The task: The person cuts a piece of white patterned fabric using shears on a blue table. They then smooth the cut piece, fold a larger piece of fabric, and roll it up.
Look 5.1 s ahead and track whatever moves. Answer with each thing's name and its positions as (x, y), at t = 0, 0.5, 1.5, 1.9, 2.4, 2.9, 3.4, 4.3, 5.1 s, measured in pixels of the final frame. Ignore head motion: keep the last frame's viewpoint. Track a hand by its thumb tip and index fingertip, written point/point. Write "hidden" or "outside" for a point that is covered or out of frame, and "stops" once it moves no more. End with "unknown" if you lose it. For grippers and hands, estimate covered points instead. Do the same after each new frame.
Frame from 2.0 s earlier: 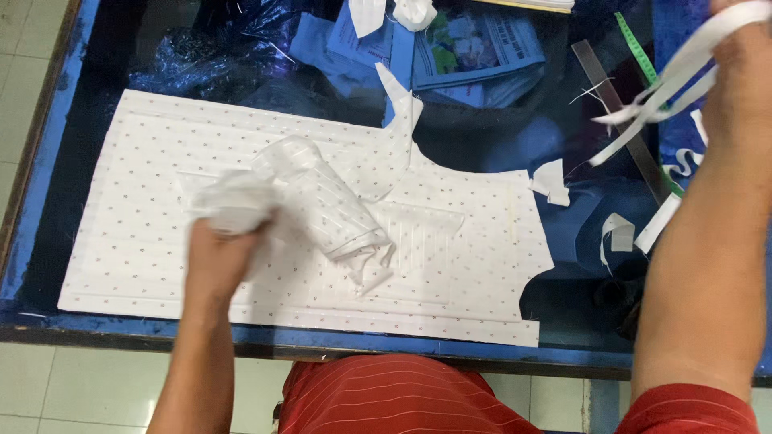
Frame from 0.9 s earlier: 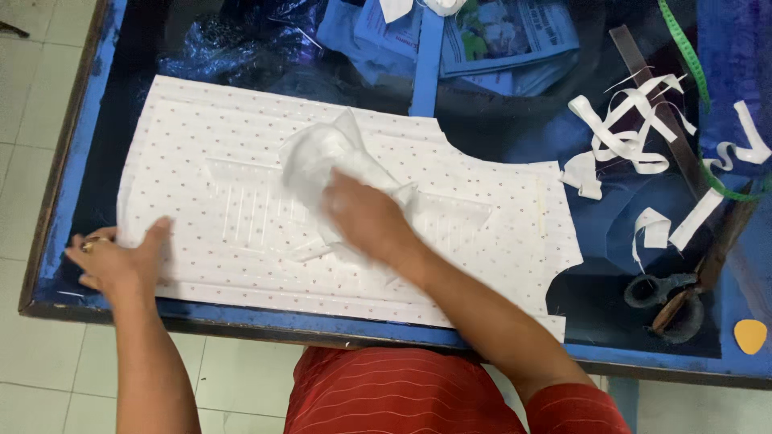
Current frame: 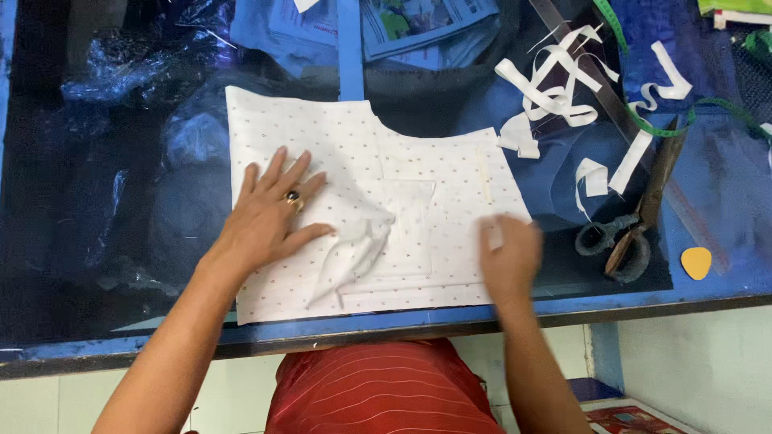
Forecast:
large white patterned fabric: (368, 217) (371, 211) (331, 225) (342, 210) (341, 227) (343, 226) (346, 223) (346, 196) (342, 157)
left hand: (337, 236)/(328, 187) (407, 344)/(421, 303) (240, 202)/(215, 185) (266, 218)/(216, 180) (333, 319)/(356, 272) (326, 285)/(333, 278) (337, 238)/(332, 248) (356, 179)/(339, 198) (360, 126)/(340, 136)
right hand: (483, 242)/(491, 231) (469, 215)/(488, 214) (384, 257)/(392, 235) (373, 246)/(380, 193) (348, 332)/(352, 259) (399, 289)/(388, 278) (347, 294)/(346, 262) (351, 220)/(358, 204) (345, 174)/(375, 138)

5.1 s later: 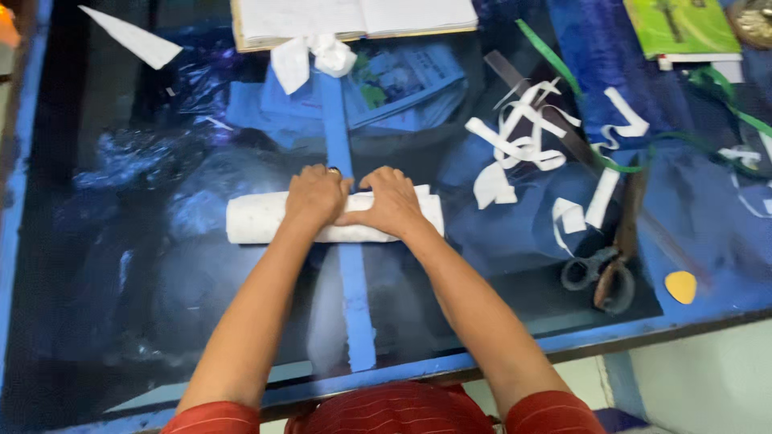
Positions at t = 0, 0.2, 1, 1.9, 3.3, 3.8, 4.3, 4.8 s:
large white patterned fabric: (335, 215) (336, 221) (297, 280) (254, 295) (383, 281) (354, 282) (343, 307) (360, 296)
bunch of white fabric strips: (521, 130) (521, 130) (527, 124) (483, 150) (471, 144) stops
long thin white fabric strip: hidden hidden (498, 131) (630, 139) (322, 241) (348, 263) (364, 288) (371, 278)
left hand: (350, 184)/(332, 194) (362, 193)/(336, 204) (298, 293)/(290, 287) (237, 304)/(263, 288) (361, 305)/(362, 266) (351, 302)/(362, 282) (353, 290)/(343, 292) (341, 282)/(339, 292)
right hand: (339, 231)/(364, 194) (340, 239)/(370, 214) (464, 130)/(479, 124) outside (411, 314)/(370, 297) (370, 294)/(378, 287) (366, 306)/(371, 304) (386, 279)/(394, 291)

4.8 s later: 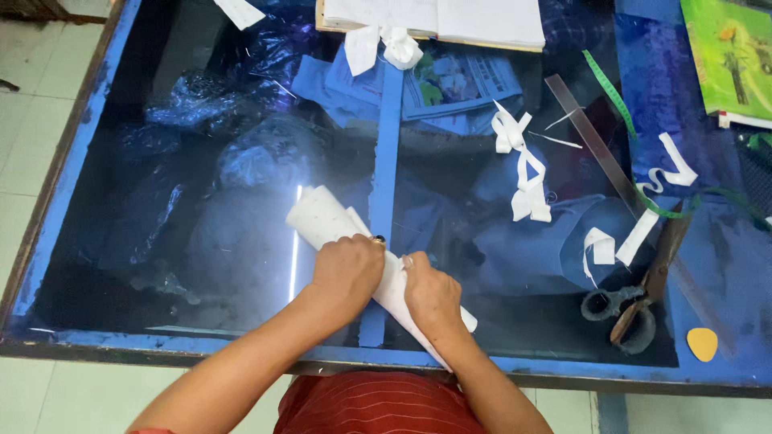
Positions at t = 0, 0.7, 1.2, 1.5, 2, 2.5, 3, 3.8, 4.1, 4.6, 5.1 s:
large white patterned fabric: (384, 275) (390, 284) (392, 288) (379, 277) (382, 276) (375, 211) (391, 282) (390, 274) (382, 270) stops
long thin white fabric strip: (397, 260) (388, 262) (399, 251) (392, 264) (396, 263) (402, 210) (404, 259) (403, 247) (387, 264) (392, 268) (379, 272)
left hand: (369, 256)/(364, 267) (391, 283)/(378, 284) (385, 270)/(381, 274) (396, 266)/(392, 276) (393, 265)/(392, 271) (352, 227)/(347, 218) (394, 264)/(392, 274) (393, 266)/(387, 273) (386, 275)/(385, 275) (391, 274)/(394, 277) (348, 266)/(343, 263)
right hand: (412, 264)/(415, 278) (388, 248)/(383, 255) (411, 253)/(413, 238) (401, 282)/(400, 280) (416, 261)/(417, 272) (454, 207)/(448, 226) (412, 237)/(408, 251) (409, 231)/(404, 243) (404, 275)/(400, 269) (399, 284)/(403, 287) (412, 286)/(413, 279)

